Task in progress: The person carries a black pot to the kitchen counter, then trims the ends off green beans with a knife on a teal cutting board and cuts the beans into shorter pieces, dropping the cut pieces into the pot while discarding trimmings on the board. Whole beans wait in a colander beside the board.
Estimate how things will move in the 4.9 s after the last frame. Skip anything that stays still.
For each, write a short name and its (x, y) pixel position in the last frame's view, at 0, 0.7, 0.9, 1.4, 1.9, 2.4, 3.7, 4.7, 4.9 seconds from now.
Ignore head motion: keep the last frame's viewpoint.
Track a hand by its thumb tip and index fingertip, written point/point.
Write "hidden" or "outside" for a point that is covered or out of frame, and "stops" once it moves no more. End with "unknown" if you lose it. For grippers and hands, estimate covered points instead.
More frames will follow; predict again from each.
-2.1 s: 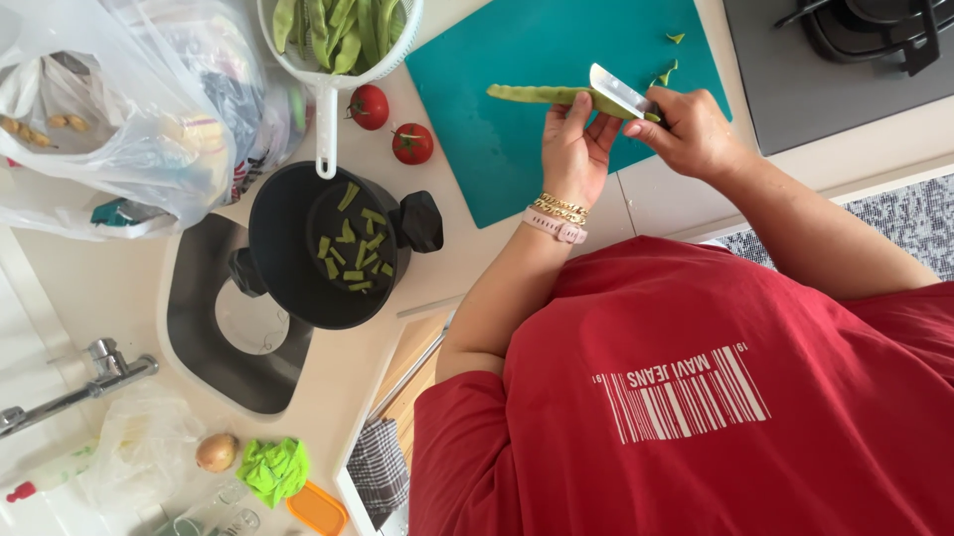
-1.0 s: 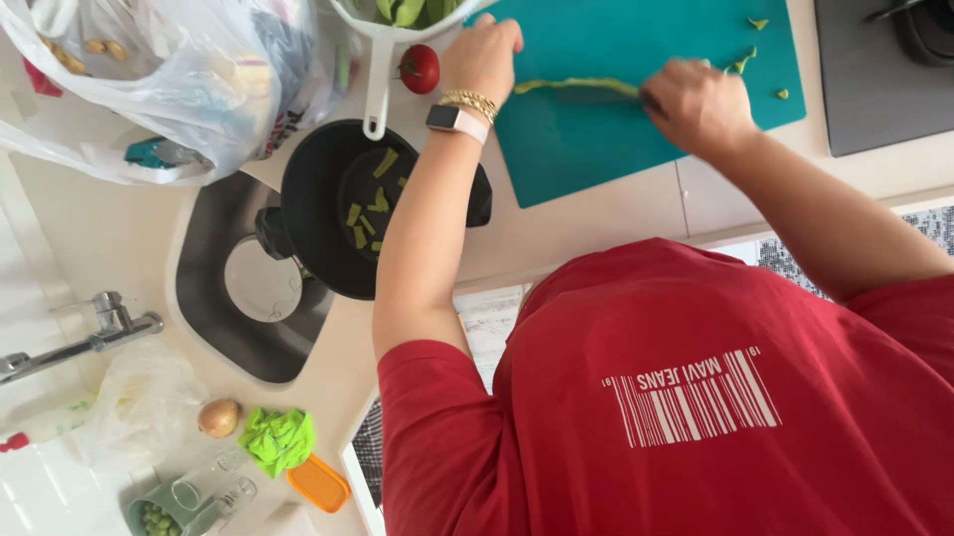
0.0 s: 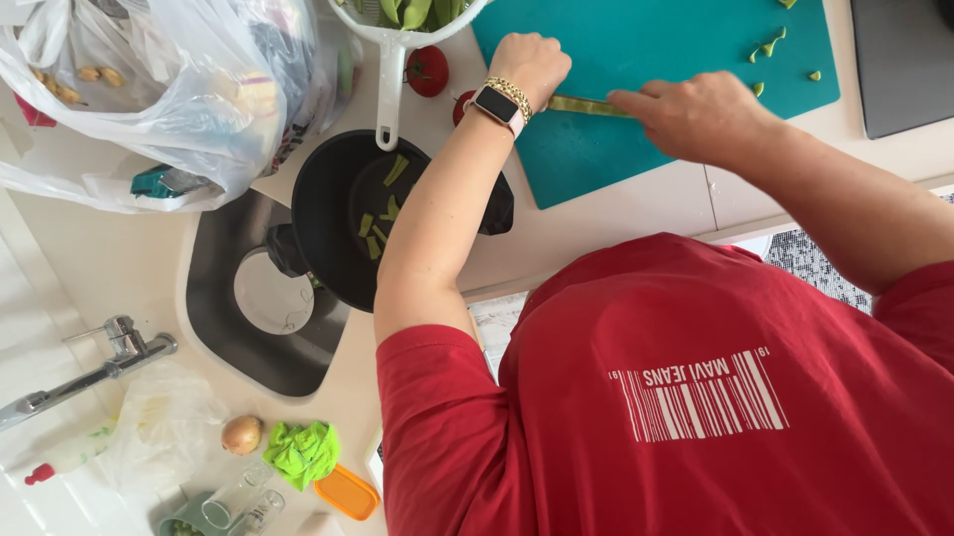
kitchen knife with dark handle: (614, 104) (602, 99) (625, 99) (711, 103) (761, 124) (842, 95) (815, 24) (785, 8) (782, 0)
long flat green bean: (589, 106) (589, 100) (602, 99) (627, 96) (624, 93) (620, 88) (547, 20) stops
left hand: (539, 93)/(539, 82) (541, 75)/(540, 84) (539, 76)/(541, 86) (537, 75)/(541, 83) (536, 72)/(540, 76) (576, 82)/(579, 58) unknown
right hand: (644, 113)/(617, 92) (640, 111)/(606, 92) (667, 117)/(630, 94) (756, 128)/(715, 99) (805, 153)/(768, 119) (869, 129)/(851, 97) (820, 53)/(808, 40) (755, 60)/(799, 36) (767, 37)/(803, 27)

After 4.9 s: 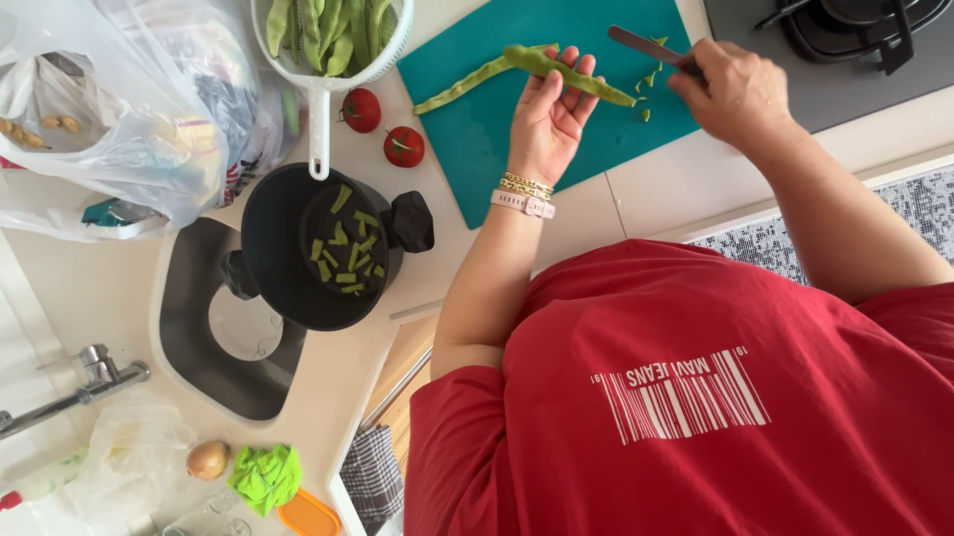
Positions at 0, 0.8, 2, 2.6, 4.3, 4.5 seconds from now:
kitchen knife with dark handle: (674, 58) (652, 110) (620, 75) (554, 123) (696, 86) (673, 116)
flat green bean: (568, 74) (575, 99) (547, 143) (521, 130) (538, 103) (511, 76)
left hand: (555, 74)/(557, 54) (587, 90)/(581, 82) (511, 157)/(526, 171) (493, 132)/(484, 116) (501, 124)/(492, 117) (466, 85)/(468, 88)
right hand: (664, 90)/(696, 80) (635, 128)/(664, 125) (646, 94)/(646, 80) (589, 117)/(569, 106) (732, 100)/(709, 86) (699, 132)/(691, 113)

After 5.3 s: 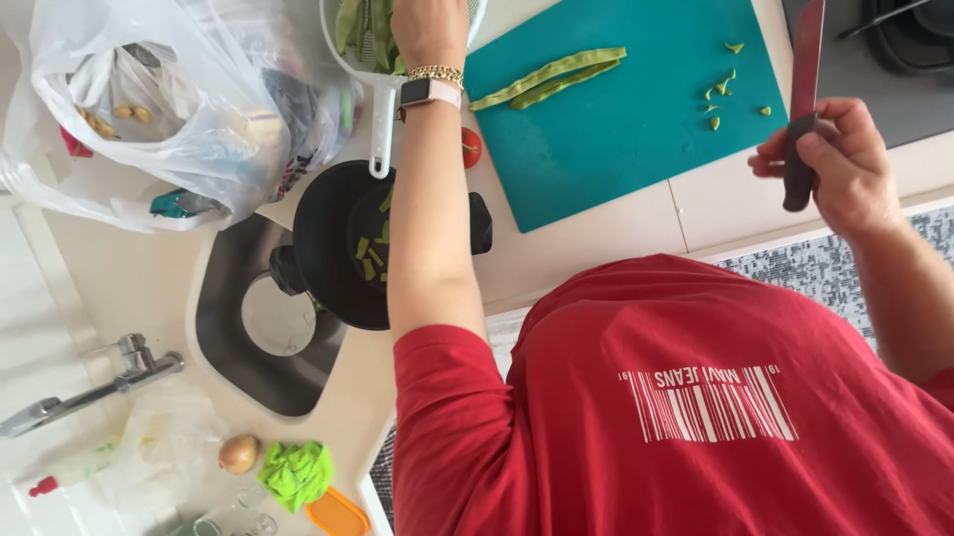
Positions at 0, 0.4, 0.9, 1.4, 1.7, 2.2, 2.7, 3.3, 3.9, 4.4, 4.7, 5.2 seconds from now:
kitchen knife with dark handle: (803, 107) (769, 93) (761, 91) (764, 67) (772, 63) (762, 86) (764, 75) (653, 121) (586, 135) (649, 134) (703, 129) (801, 108)
flat green bean: hidden (686, 106) (712, 124) (643, 107) (662, 102) (694, 106) (611, 113) (619, 137) (579, 139) (603, 140) (613, 137) (630, 137)
right hand: (810, 137)/(802, 118) (771, 109)/(759, 118) (765, 118)/(760, 140) (750, 113)/(786, 89) (757, 102)/(789, 87) (745, 138)/(757, 118) (737, 134)/(786, 87) (681, 136)/(663, 111) (612, 143)/(589, 129) (693, 145)/(655, 125) (752, 142)/(710, 122) (834, 133)/(807, 107)

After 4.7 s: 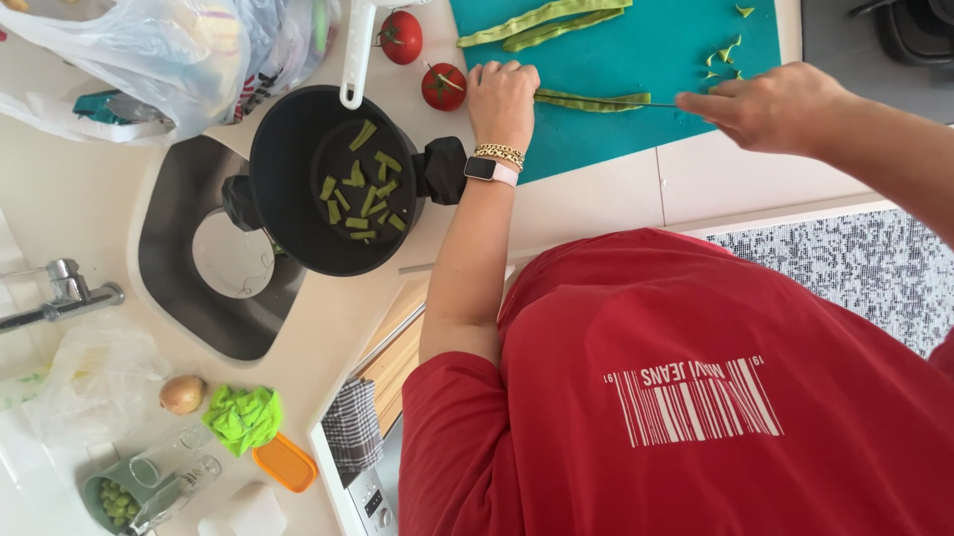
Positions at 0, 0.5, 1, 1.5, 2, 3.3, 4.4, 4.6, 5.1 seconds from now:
kitchen knife with dark handle: (671, 104) (768, 92) (751, 118) (693, 91) (612, 60) (558, 62) (547, 96) (585, 136) (532, 118)
long flat green bean: (540, 13) (540, 13) (564, 20) (567, 33) (575, 32) hidden hidden hidden hidden
flat green bean: (560, 25) (560, 25) (591, 28) (586, 30) (583, 33) hidden hidden hidden hidden
flat green bean: (581, 103) (597, 104) (587, 42) (586, 42) (584, 45) hidden hidden hidden hidden
bunch of cut green bean pieces: hidden hidden hidden hidden hidden (564, 37) (558, 42) (557, 44) (545, 51)
left hand: (526, 79)/(529, 90) (573, 105)/(576, 89) (572, 57)/(563, 41) (587, 63)/(568, 16) (582, 58)/(566, 21) (551, 71)/(534, 43) (527, 83)/(514, 64) (528, 85)/(508, 59) (505, 101)/(482, 76)
right hand: (716, 124)/(679, 97) (795, 122)/(773, 92) (766, 148)/(767, 112) (709, 128)/(713, 82) (626, 97)/(624, 62) (587, 107)/(575, 69) (577, 136)/(561, 98) (604, 166)/(593, 135) (555, 152)/(541, 117)

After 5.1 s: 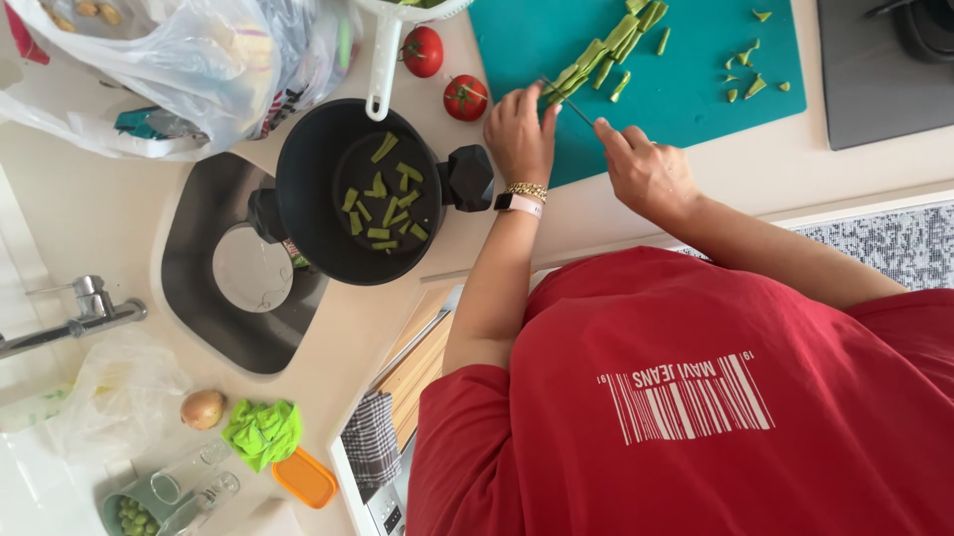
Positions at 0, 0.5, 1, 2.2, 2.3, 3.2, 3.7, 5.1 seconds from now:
kitchen knife with dark handle: (589, 122) (607, 144) (646, 157) (646, 170) stops
bunch of cut green bean pieces: (599, 57) (602, 57) (602, 57) (593, 63) (585, 72) (341, 185) (380, 214) (380, 214)
left hand: (557, 106)/(535, 82) (554, 106)/(542, 94) (538, 117)/(532, 113) (581, 116)/(568, 78) (572, 107)/(562, 81) (321, 190)/(309, 165) (409, 142)/(400, 115) outside
right hand: (611, 155)/(599, 121) (629, 172)/(615, 142) (665, 179)/(660, 154) (597, 144)/(571, 62) (583, 137)/(567, 70) (352, 196)/(343, 173) (567, 128)/(573, 119) outside

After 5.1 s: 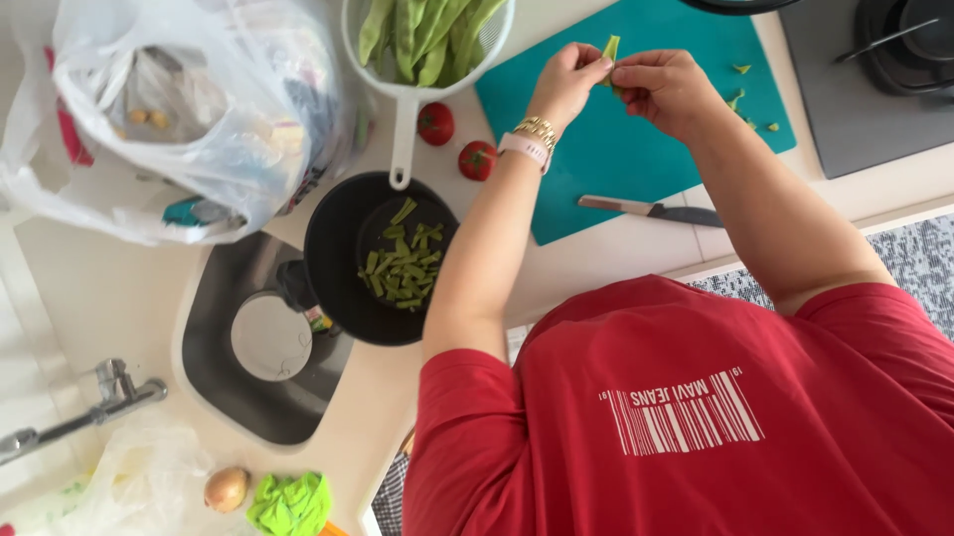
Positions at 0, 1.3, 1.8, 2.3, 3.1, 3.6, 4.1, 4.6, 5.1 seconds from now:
kitchen knife with dark handle: (656, 210) (656, 210) (656, 210) (656, 210) (711, 154) (774, 144) (754, 152) (761, 134) (724, 154)
flat green bean: hidden hidden hidden hidden (655, 175) (707, 171) (657, 141) (677, 124) (648, 128)
left hand: (607, 62)/(600, 64) (362, 191)/(353, 176) unknown
right hand: (616, 70)/(610, 69) (513, 154)/(500, 142) (505, 166)/(504, 159) (409, 271)/(386, 263) (717, 179)/(702, 168) (769, 161)/(753, 170) (737, 173)/(757, 166) (733, 177)/(758, 152) (713, 171)/(725, 178)

